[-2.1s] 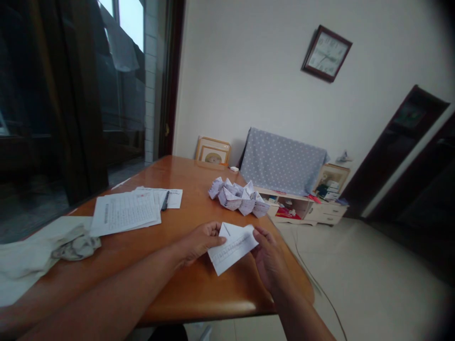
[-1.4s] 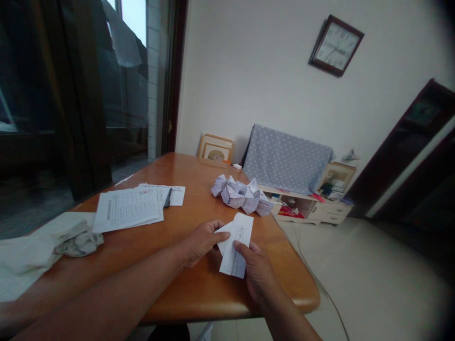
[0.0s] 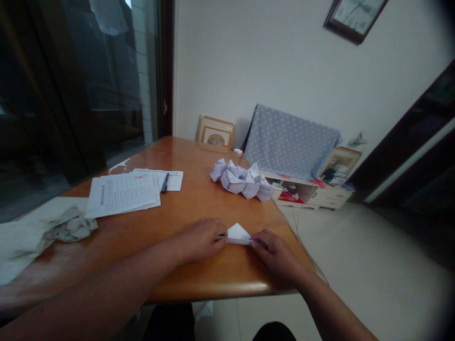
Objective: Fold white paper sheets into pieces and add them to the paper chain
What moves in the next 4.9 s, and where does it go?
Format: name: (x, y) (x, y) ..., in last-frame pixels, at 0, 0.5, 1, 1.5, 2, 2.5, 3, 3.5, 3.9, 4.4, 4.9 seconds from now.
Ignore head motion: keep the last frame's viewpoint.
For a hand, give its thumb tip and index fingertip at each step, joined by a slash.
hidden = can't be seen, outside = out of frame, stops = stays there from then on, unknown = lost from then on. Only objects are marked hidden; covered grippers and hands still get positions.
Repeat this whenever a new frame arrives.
left hand: (228, 241)/(225, 244) (223, 236)/(230, 231) (227, 250)/(245, 243) (228, 250)/(243, 245) (229, 249)/(240, 245) (229, 249)/(240, 245) (230, 248)/(241, 244) (226, 246)/(240, 244) (219, 236)/(226, 240) (214, 236)/(222, 236) (213, 234)/(222, 236)
right hand: (255, 245)/(250, 246) (255, 238)/(256, 239) (254, 238)/(255, 237) (255, 237)/(256, 238) (258, 235)/(258, 236) (245, 251)/(242, 239) (266, 254)/(261, 245) (248, 252)/(239, 244) (241, 257)/(236, 245) (231, 266)/(229, 246) (218, 277)/(218, 240)

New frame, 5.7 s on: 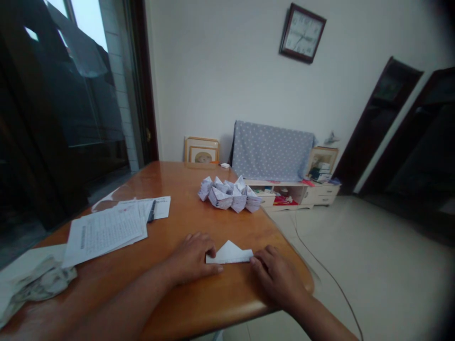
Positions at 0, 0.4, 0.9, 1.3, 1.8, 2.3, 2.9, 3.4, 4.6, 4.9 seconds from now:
white folded paper piece: (230, 254) (230, 253) (232, 251) (225, 232) (218, 208) (218, 212) stops
right hand: (255, 259)/(255, 264) (253, 252)/(251, 252) (253, 245)/(250, 246) (254, 208)/(247, 212) (223, 206)/(223, 212) (224, 210)/(223, 215) (224, 211)/(222, 215) (224, 211)/(222, 215) (218, 217)/(217, 222) (217, 219)/(216, 222)

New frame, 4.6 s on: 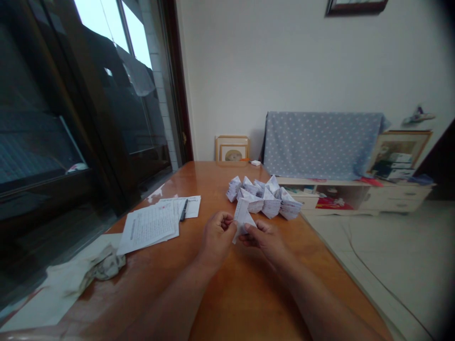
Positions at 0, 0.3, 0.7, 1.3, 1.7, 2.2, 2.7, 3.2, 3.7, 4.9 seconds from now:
white folded paper piece: (242, 218) (245, 218) (248, 216) (237, 218) (233, 216) (235, 217) (245, 237) stops
left hand: (237, 223)/(234, 222) (238, 225)/(234, 225) (241, 226)/(238, 227) (241, 221)/(241, 222) (238, 220)/(238, 219) (237, 222)/(240, 219) (245, 234)/(248, 235) (249, 231)/(243, 226) (249, 230)/(244, 230) (249, 230)/(245, 235)
right hand: (246, 225)/(245, 229) (244, 226)/(243, 229) (245, 227)/(243, 228) (253, 218)/(249, 224) (255, 216)/(250, 234) (250, 222)/(245, 235) (255, 225)/(249, 216) (254, 228)/(254, 229) (252, 229)/(254, 233) (256, 223)/(256, 229)

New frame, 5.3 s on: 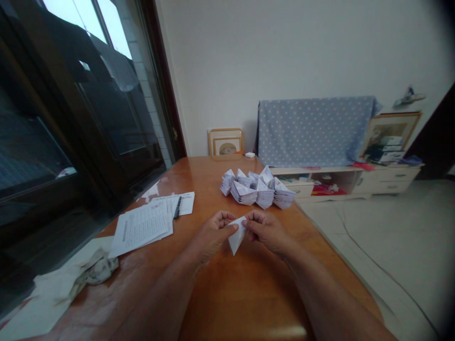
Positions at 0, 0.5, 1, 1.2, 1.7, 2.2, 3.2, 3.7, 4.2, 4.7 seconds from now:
white folded paper piece: (237, 233) (237, 233) (236, 232) (233, 220) (234, 210) (230, 213) (234, 234) (237, 238) (238, 239) (236, 236)
left hand: (240, 225)/(236, 222) (238, 224)/(235, 229) (239, 224)/(235, 228) (230, 216)/(229, 217) (231, 219)/(230, 213) (227, 216)/(226, 211) (236, 224)/(231, 224) (239, 228)/(236, 228) (240, 228)/(237, 228) (238, 228)/(234, 222)
right hand: (244, 221)/(246, 226) (243, 224)/(247, 229) (243, 222)/(246, 228) (250, 209)/(249, 215) (238, 220)/(237, 218) (237, 226)/(236, 220) (242, 223)/(244, 227) (243, 224)/(245, 228) (241, 224)/(246, 229) (247, 220)/(247, 228)

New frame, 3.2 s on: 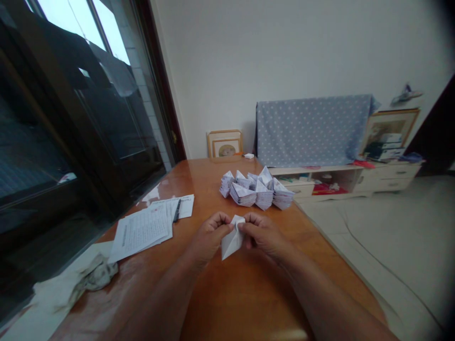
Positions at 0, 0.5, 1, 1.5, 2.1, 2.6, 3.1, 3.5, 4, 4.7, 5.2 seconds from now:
white folded paper piece: (233, 237) (236, 241) (237, 242) (235, 238) (229, 221) (224, 219) (233, 224) (236, 227) (236, 227) (237, 246) (227, 233)
left hand: (235, 226)/(230, 226) (238, 230)/(235, 230) (238, 230)/(236, 230) (237, 230)/(233, 224) (216, 208)/(221, 211) (214, 206)/(226, 201) (238, 226)/(237, 210) (238, 223)/(237, 214) (231, 217)/(238, 216) (240, 229)/(245, 229) (226, 217)/(228, 220)
right hand: (241, 225)/(243, 229) (242, 226)/(244, 230) (240, 226)/(245, 231) (246, 221)/(246, 230) (244, 221)/(241, 222) (242, 225)/(238, 225) (243, 220)/(243, 216) (245, 216)/(247, 221) (245, 217)/(248, 222) (239, 229)/(243, 234) (249, 224)/(245, 227)

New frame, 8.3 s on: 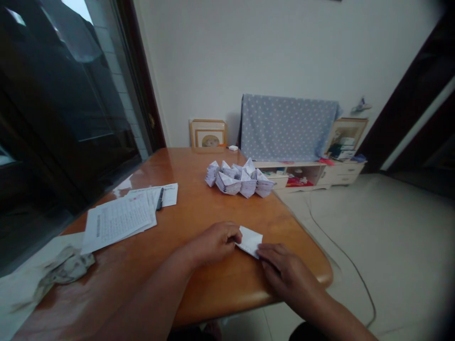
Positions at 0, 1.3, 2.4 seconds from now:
left hand: (233, 245)/(242, 246) (236, 246)/(244, 246) (236, 247)/(246, 237)
right hand: (268, 262)/(255, 253) (266, 258)/(260, 236) (256, 261)/(254, 242)

